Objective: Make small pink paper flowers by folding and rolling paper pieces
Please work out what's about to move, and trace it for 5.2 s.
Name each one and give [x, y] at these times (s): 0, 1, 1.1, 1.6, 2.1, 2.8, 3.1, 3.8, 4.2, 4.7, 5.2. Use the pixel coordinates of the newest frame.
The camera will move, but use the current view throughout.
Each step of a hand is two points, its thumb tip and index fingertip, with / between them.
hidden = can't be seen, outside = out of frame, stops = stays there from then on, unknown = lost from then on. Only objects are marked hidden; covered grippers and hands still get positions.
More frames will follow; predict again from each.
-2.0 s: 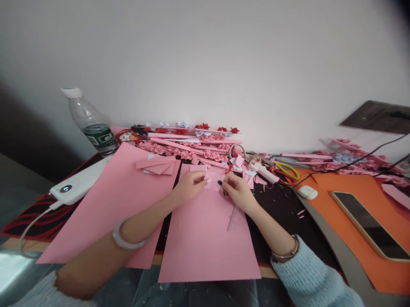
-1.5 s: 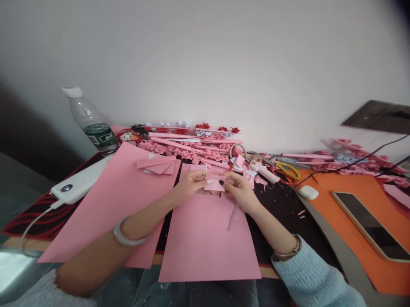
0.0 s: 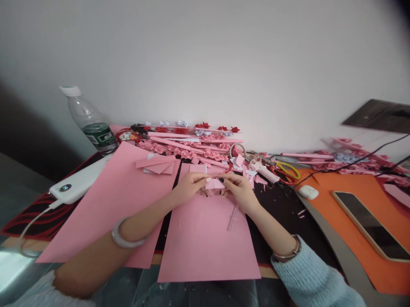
left hand: [211, 180]/[215, 181] [213, 188]/[217, 176] [213, 185]/[217, 176] [212, 183]/[207, 183] [211, 181]/[206, 183] [212, 184]/[207, 178] [210, 186]/[215, 178] [208, 183]/[212, 182] [212, 185]/[209, 180] [211, 185]/[213, 181] [210, 182]/[214, 177]

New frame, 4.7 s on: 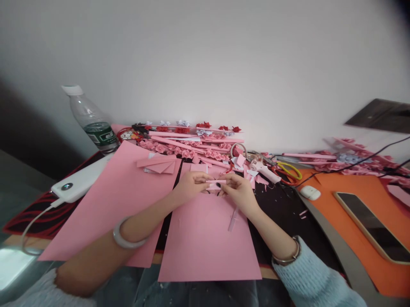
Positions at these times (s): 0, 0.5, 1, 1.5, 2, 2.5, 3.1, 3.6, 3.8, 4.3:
left hand: [212, 185]/[214, 181] [211, 182]/[215, 176] [212, 182]/[215, 177] [213, 182]/[215, 176] [211, 185]/[213, 180] [211, 188]/[212, 182] [214, 194]/[215, 184] [215, 193]/[215, 185] [213, 192]/[215, 184] [215, 188]/[213, 190]
right hand: [219, 184]/[219, 180] [222, 182]/[217, 175] [222, 182]/[217, 174] [222, 181]/[217, 174] [221, 183]/[216, 177] [219, 185]/[216, 183] [218, 189]/[221, 195] [223, 183]/[233, 192] [225, 181]/[229, 190] [223, 186]/[225, 195]

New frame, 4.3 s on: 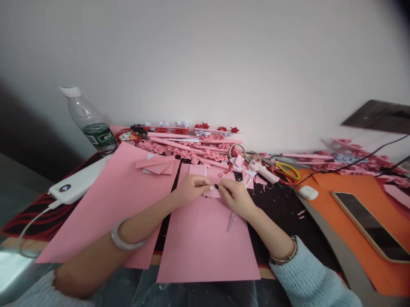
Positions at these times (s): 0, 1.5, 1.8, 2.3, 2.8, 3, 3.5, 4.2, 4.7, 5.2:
small pink paper square: [213, 192] [211, 183] [213, 184] [216, 182] [218, 182] [219, 182] [215, 181] [215, 180] [216, 180] [218, 174]
left hand: [213, 188]/[211, 191] [208, 180]/[208, 185] [211, 183]/[212, 183] [210, 181]/[213, 178] [210, 182]/[211, 179] [210, 182]/[212, 179] [207, 180]/[209, 180] [210, 179]/[213, 178] [206, 180]/[211, 176] [202, 173]/[206, 168]
right hand: [221, 187]/[223, 195] [214, 188]/[217, 186] [219, 181]/[219, 184] [225, 182]/[222, 178] [230, 181]/[227, 177] [230, 180]/[228, 176] [219, 184]/[218, 179] [223, 180]/[220, 177] [228, 182]/[222, 177] [231, 180]/[226, 174]

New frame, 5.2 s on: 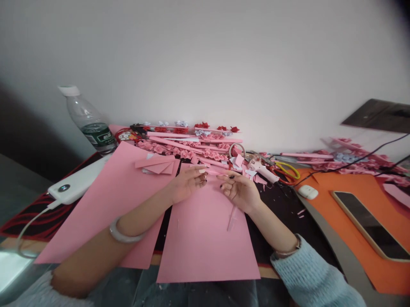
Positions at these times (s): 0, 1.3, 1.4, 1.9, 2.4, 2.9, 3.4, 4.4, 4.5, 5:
small pink paper square: [218, 173] [218, 173] [218, 174] [214, 179] [219, 178] [219, 180] stops
left hand: [202, 172]/[206, 168] [214, 182]/[216, 182] [213, 178]/[213, 184] [210, 176]/[205, 188] [216, 182]/[210, 191] [214, 182]/[214, 192] [213, 181]/[207, 195] [216, 184]/[215, 195] [216, 183]/[215, 195] [215, 179]/[215, 188]
right hand: [232, 179]/[226, 173] [227, 176]/[225, 186] [225, 177]/[224, 188] [220, 182]/[221, 195] [226, 180]/[223, 197] [224, 183]/[222, 201] [221, 187]/[225, 203] [220, 187]/[217, 194] stops

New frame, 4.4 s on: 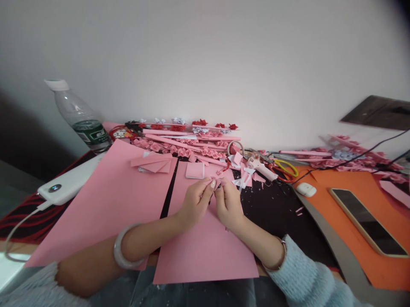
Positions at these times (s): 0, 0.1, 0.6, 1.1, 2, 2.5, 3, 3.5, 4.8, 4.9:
small pink paper square: [218, 182] [217, 181] [216, 180] [215, 179] [211, 177] [211, 177] [211, 179] stops
left hand: [214, 183]/[213, 194] [214, 182]/[212, 194] [212, 178]/[213, 187] [212, 178]/[204, 170] [212, 179]/[212, 169] [212, 179]/[214, 182] [212, 180]/[213, 184] [212, 189]/[218, 167] [209, 182]/[211, 184] [208, 181]/[212, 182]
right hand: [218, 186]/[214, 193] [217, 185]/[214, 193] [218, 183]/[217, 192] [223, 178]/[221, 191] [218, 182]/[217, 181] [218, 182]/[218, 184] [218, 182]/[220, 191] [216, 184]/[223, 191] [218, 183]/[217, 184] [218, 183]/[217, 183]

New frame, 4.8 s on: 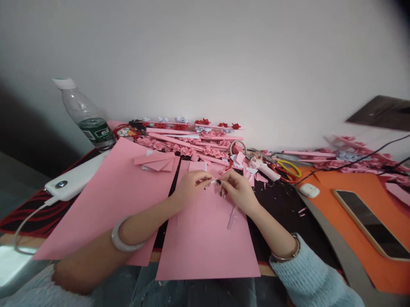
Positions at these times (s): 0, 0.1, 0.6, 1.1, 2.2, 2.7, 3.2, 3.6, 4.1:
small pink paper square: [215, 181] [215, 179] [215, 181] [216, 181] [216, 191] [216, 190] [219, 188] [218, 182] [217, 184]
left hand: [212, 180]/[214, 182] [211, 180]/[214, 181] [212, 181]/[213, 182] [214, 180]/[214, 183] [216, 192]/[210, 194] [218, 193]/[214, 196] [222, 190]/[215, 195] [218, 176]/[216, 187] [218, 179]/[215, 188]
right hand: [220, 181]/[220, 182] [221, 181]/[219, 182] [220, 183]/[217, 184] [219, 183]/[218, 185] [219, 187]/[222, 194] [219, 186]/[225, 194] [221, 181]/[227, 192] [222, 179]/[223, 186] [220, 187]/[219, 184]

